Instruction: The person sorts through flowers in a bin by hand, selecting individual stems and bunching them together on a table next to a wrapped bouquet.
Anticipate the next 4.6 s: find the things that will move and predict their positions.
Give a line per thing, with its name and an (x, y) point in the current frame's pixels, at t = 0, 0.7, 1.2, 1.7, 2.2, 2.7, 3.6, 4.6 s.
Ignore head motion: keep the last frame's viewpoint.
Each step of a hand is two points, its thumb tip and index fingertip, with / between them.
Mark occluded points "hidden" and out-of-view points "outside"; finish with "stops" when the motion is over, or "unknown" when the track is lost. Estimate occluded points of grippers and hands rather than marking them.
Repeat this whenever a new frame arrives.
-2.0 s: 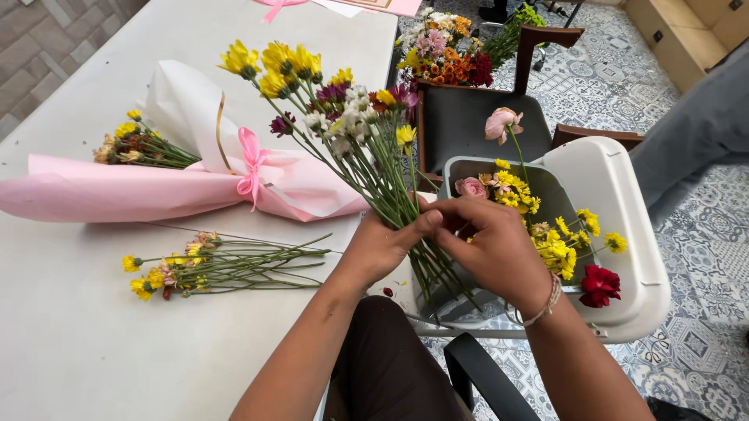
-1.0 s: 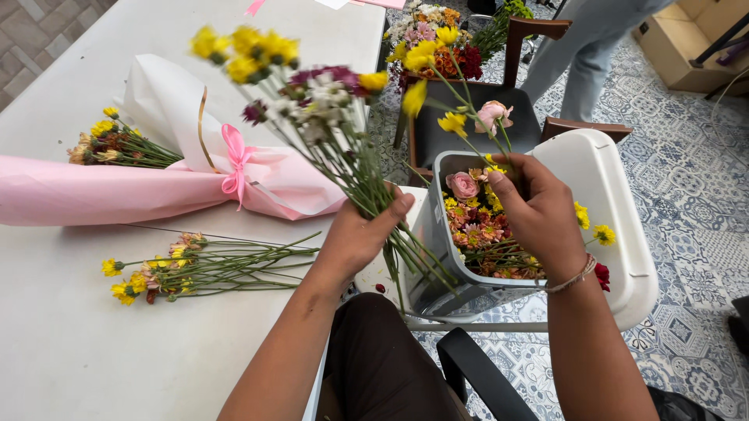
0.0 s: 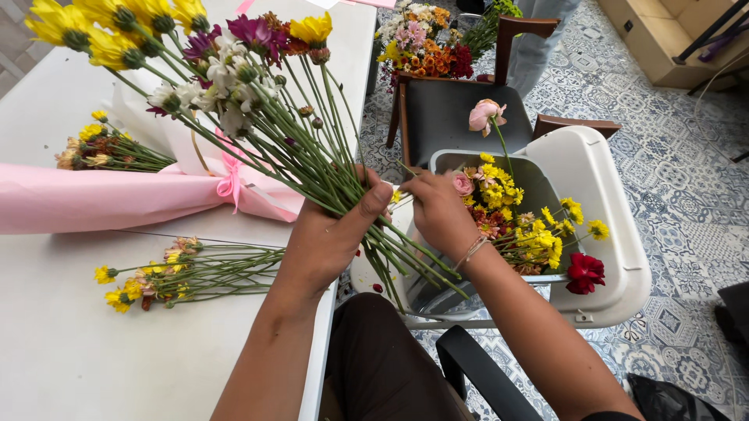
mixed flower bunch: (269, 123) (333, 148) (332, 143) (335, 139) (347, 133) (376, 135) (370, 132) (260, 114)
small yellow flower sprig: (400, 193) (275, 221) (200, 262) hidden hidden hidden hidden hidden
small white flower sprig: hidden hidden hidden hidden (391, 137) (464, 106) (462, 113) (380, 204)
left hand: (387, 184)/(380, 187) (420, 218)/(418, 210) (420, 218)/(415, 228) (426, 206)/(412, 215) (432, 215)/(410, 228) (416, 225)/(405, 230) (399, 221)/(389, 221) (347, 186)/(341, 182)
right hand: (413, 198)/(400, 193) (320, 236)/(307, 206) (244, 271)/(227, 245) (431, 230)/(421, 209) (460, 206)/(446, 195) (512, 144)/(503, 139) (487, 147)/(482, 138) (426, 203)/(414, 192)

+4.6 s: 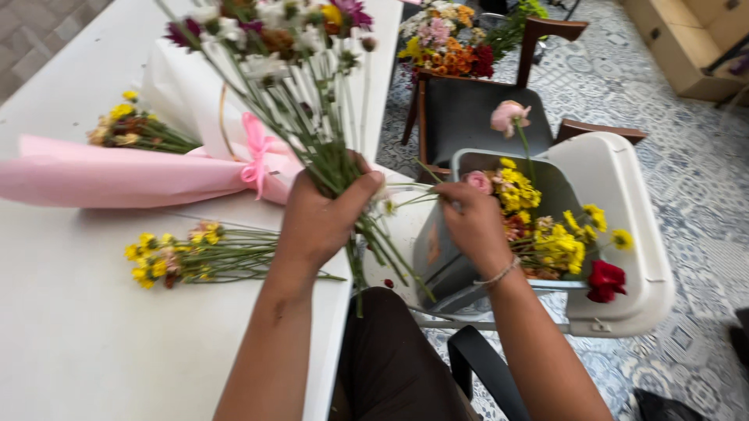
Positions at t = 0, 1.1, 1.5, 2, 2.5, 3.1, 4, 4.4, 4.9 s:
mixed flower bunch: (298, 99) (334, 91) (378, 121) (394, 129) (402, 112) (422, 108) (384, 114) stops
small white flower sprig: (404, 199) (209, 218) stops
purple flower stems: hidden hidden hidden hidden (478, 92) (476, 68) (441, 124) (470, 82) (470, 68)
left hand: (378, 176)/(371, 172) (398, 193)/(396, 187) (443, 193)/(426, 186) (441, 201)/(424, 190) (424, 215)/(423, 188) (419, 219)/(424, 179) (409, 205)/(417, 201) (406, 203)/(414, 189) (414, 196)/(414, 117)
right hand: (448, 201)/(437, 189) (328, 208)/(319, 196) (429, 220)/(417, 184) (454, 220)/(439, 188) (467, 177)/(459, 167) (485, 146)/(471, 141) (458, 158)/(441, 168) (471, 140)/(451, 139) (459, 129)/(444, 113)

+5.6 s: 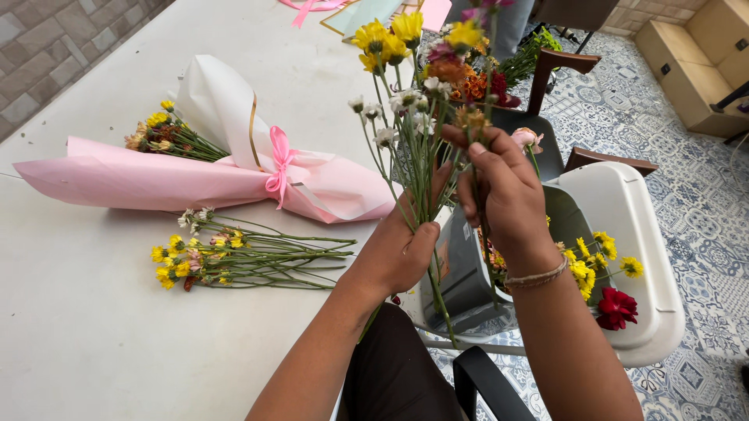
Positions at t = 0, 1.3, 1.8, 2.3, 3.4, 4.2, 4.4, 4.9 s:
mixed flower bunch: (412, 140) (421, 131) (408, 133) (342, 114) (375, 127) (369, 128) (371, 127) (386, 136)
purple flower stems: (486, 88) (539, 86) (606, 90) (462, 140) (375, 204) (238, 243) (225, 246) (225, 246)
left hand: (438, 218)/(449, 149) (434, 217)/(443, 169) (416, 216)/(432, 169) (379, 198)/(388, 132) (406, 212)/(413, 142) (407, 222)/(412, 151) (410, 210)/(421, 156) (429, 192)/(437, 166)
right hand: (477, 147)/(463, 135) (525, 136)/(519, 114) (579, 126)/(574, 103) (486, 172)/(480, 164) (424, 223)/(417, 218) (315, 243)/(299, 229) (440, 194)/(434, 198) (431, 232)/(422, 213)

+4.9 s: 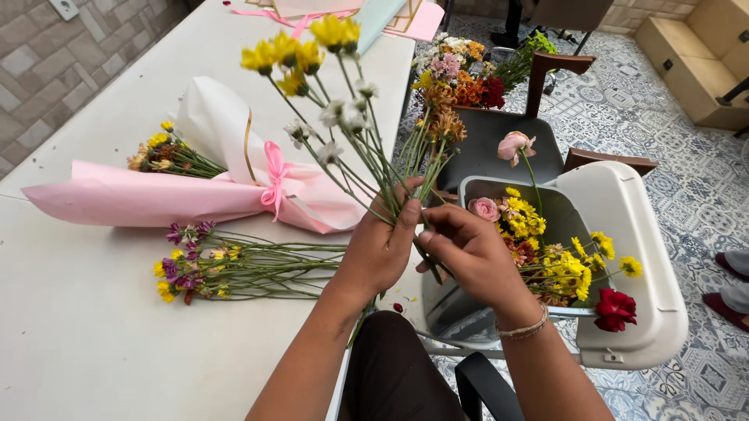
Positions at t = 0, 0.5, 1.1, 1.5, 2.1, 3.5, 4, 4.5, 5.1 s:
mixed flower bunch: (369, 146) (361, 156) (390, 164) (368, 157) (302, 137) (339, 145) (398, 153) (344, 144) (317, 130)
large yellow flower stems: hidden (331, 132) (483, 103) (548, 95) (405, 209) (210, 251) stops
branching white flower stem: hidden hidden hidden hidden hidden hidden (348, 150) (492, 143) (427, 194)
left hand: (411, 198)/(421, 173) (419, 207)/(429, 200) (405, 202)/(423, 181) (385, 197)/(403, 176) (318, 191)/(334, 157) (373, 200)/(392, 169) (420, 206)/(403, 172) (367, 173)/(352, 154) (324, 178)/(326, 148)
right hand: (418, 237)/(409, 219) (423, 221)/(413, 209) (489, 200)/(497, 171) (523, 159)/(529, 136) (454, 211)/(443, 192) (388, 205)/(383, 197) (435, 230)/(419, 222) (505, 172)/(498, 163) (442, 209)/(437, 194)

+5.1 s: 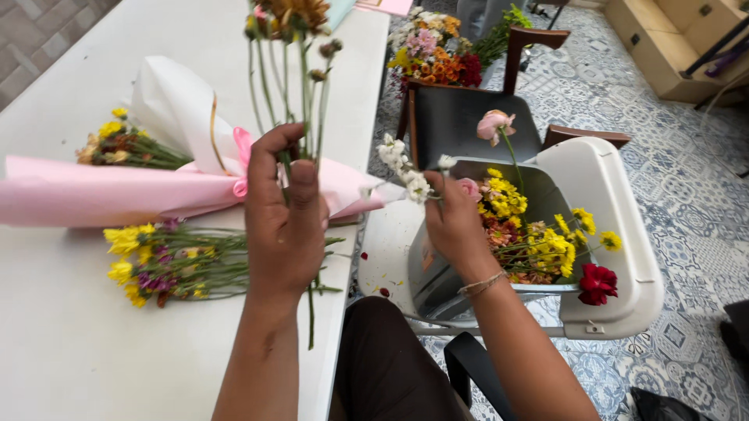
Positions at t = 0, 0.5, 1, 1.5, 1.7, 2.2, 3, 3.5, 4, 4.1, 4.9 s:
mixed flower bunch: (293, 111) (321, 125) (318, 120) (392, 123) (397, 122) (417, 132) (360, 135) (363, 147) (347, 136) (377, 145) (284, 114)
branching white flower stem: (415, 178) (265, 206) (188, 268) (205, 322) stops
rust orange flower stems: hidden hidden hidden hidden hidden hidden (455, 128) (438, 115) (462, 106) (468, 98) (436, 167)
left hand: (304, 165)/(304, 131) (333, 213)/(337, 144) (321, 206)/(330, 137) (373, 192)/(349, 127) (374, 186)/(347, 130) (371, 182)/(372, 140) (352, 175)/(357, 141) (388, 183)/(362, 146) (393, 181)/(364, 139) (412, 191)/(389, 148) (328, 162)/(286, 116)
right hand: (428, 192)/(422, 177) (314, 218)/(302, 190) (237, 264)/(219, 242) (387, 165)/(373, 149) (402, 169)/(388, 154) (422, 165)/(407, 150) (458, 152)/(435, 144) (433, 165)/(416, 148) (429, 176)/(427, 155) (432, 164)/(431, 143) (439, 190)/(432, 179)

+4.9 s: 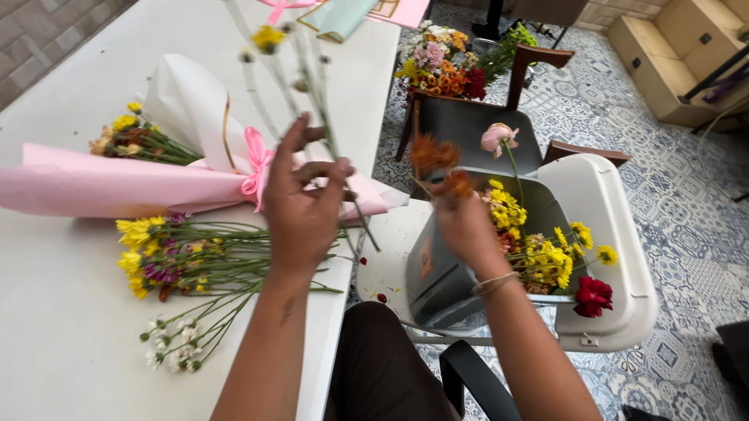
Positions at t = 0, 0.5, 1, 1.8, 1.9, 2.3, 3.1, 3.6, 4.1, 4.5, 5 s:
mixed flower bunch: (307, 117) (284, 113) (375, 140) (408, 137) (420, 141) (384, 154) (301, 130) (367, 130) (353, 132) (406, 141) (425, 179)
rust orange flower stems: (445, 175) (450, 153) (189, 240) (192, 259) stops
reddish budded flower stem: hidden hidden hidden (437, 111) (455, 110) (499, 146) (481, 169) (203, 198) hidden hidden hidden
left hand: (346, 165)/(307, 119) (336, 166)/(283, 116) (410, 224)/(383, 148) (427, 213)/(413, 153) (426, 212)/(416, 158) (407, 206)/(396, 155) (351, 167)/(307, 123) (429, 235)/(391, 158) (403, 221)/(388, 152) (426, 235)/(428, 167) (429, 225)/(432, 165)
right hand: (446, 198)/(440, 187) (451, 191)/(449, 181) (246, 248)/(233, 219) (447, 169)/(416, 154) (427, 188)/(416, 162) (471, 190)/(463, 173) (459, 195)/(458, 187) (273, 227)/(263, 204) (348, 209)/(339, 182) (418, 224)/(410, 188) (441, 205)/(431, 195)

